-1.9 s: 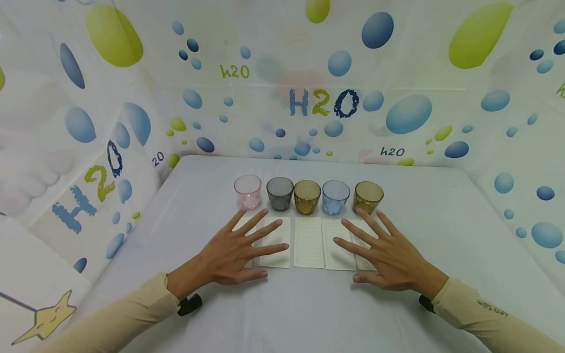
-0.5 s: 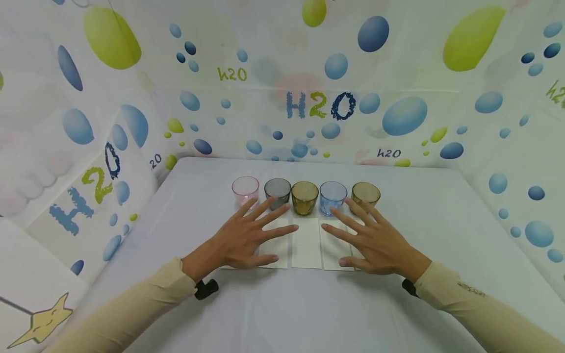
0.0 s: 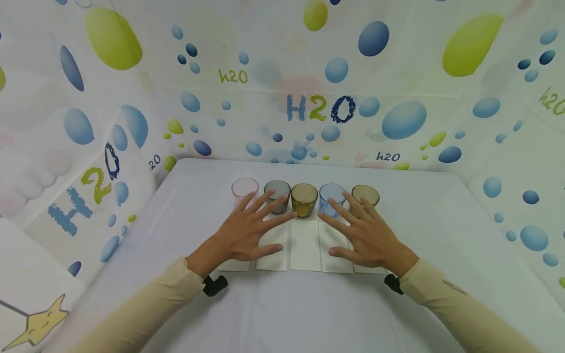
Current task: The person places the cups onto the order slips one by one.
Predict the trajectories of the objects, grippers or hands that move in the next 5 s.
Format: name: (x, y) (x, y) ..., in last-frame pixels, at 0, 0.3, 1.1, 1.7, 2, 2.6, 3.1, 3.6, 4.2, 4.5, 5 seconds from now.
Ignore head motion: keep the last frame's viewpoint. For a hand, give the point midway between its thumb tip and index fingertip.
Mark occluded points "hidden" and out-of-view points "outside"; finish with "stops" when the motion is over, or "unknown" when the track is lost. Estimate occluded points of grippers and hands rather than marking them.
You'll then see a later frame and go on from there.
left hand: (278, 231) (276, 223) (266, 206) (257, 194) (251, 190) (242, 181) (232, 174) (222, 169) (216, 170) stops

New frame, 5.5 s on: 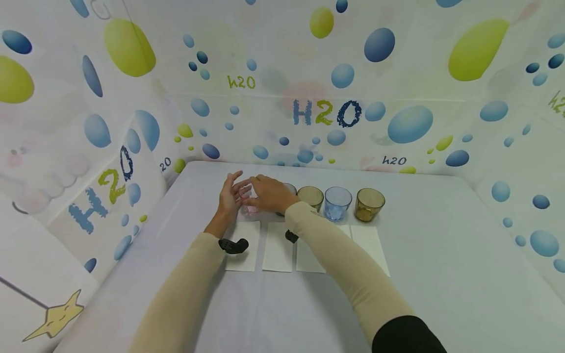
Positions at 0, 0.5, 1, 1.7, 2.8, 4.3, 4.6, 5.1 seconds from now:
pink glass cup: (250, 200) (250, 199) (250, 197) (249, 199) (246, 209) (240, 228) stops
left hand: (226, 172) (225, 172) (220, 173) (215, 178) (218, 181) (218, 192) stops
right hand: (237, 191) (240, 187) (236, 187) (235, 191) (232, 203) (226, 220) stops

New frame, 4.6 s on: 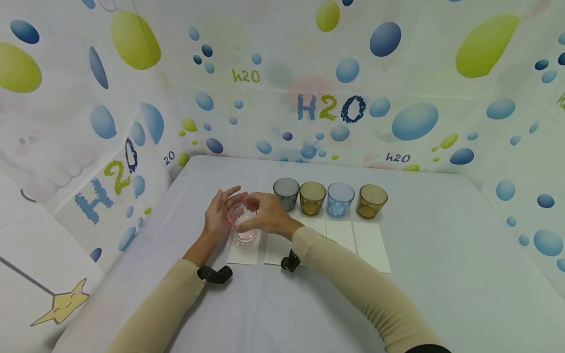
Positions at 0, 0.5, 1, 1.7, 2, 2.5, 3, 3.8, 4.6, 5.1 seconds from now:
left hand: (221, 188) (221, 188) (222, 190) (223, 191) (229, 192) (241, 201) (243, 208) (244, 215) stops
right hand: (231, 215) (232, 216) (233, 217) (236, 208) (242, 204) (251, 197) (261, 187) (273, 177) (272, 184) (275, 189)

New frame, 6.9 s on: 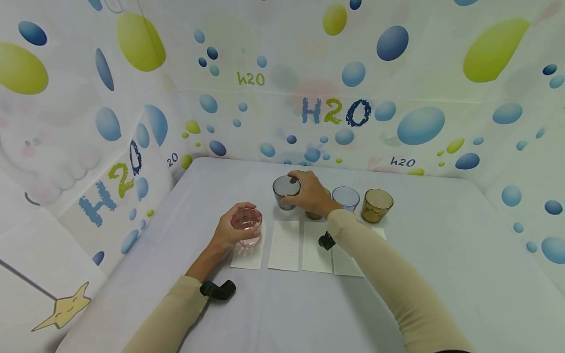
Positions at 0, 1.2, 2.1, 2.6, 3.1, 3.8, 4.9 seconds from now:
gray glass cup: (286, 192) (282, 191) (285, 193) (285, 200) (285, 205) (285, 210) (287, 222)
right hand: (274, 187) (268, 185) (272, 188) (273, 194) (273, 200) (273, 205) (273, 216)

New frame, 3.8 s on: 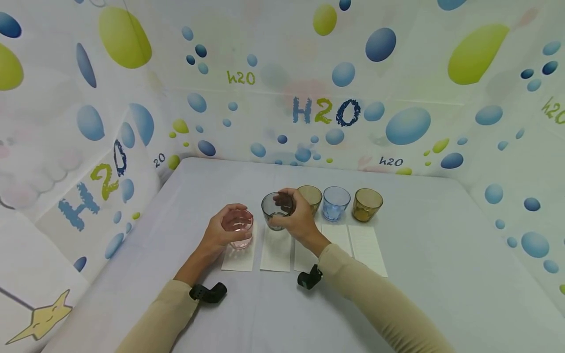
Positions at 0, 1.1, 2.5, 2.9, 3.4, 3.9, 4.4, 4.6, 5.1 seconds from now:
gray glass cup: (277, 211) (278, 222) (278, 230) stops
right hand: (264, 206) (265, 216) (266, 227) (266, 227) (266, 228) (268, 224) (270, 215) (271, 211) (282, 198)

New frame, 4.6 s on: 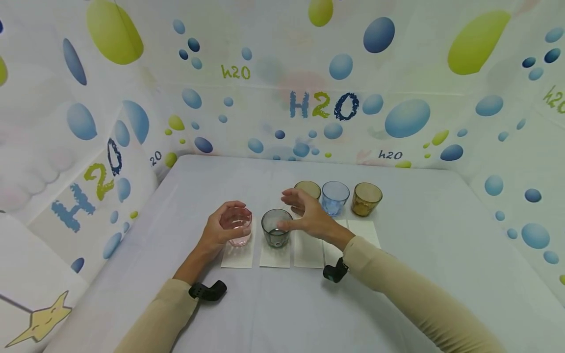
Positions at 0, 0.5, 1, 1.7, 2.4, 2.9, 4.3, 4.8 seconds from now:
right hand: (269, 208) (280, 195) (286, 189) (289, 183) (291, 185) (292, 189) stops

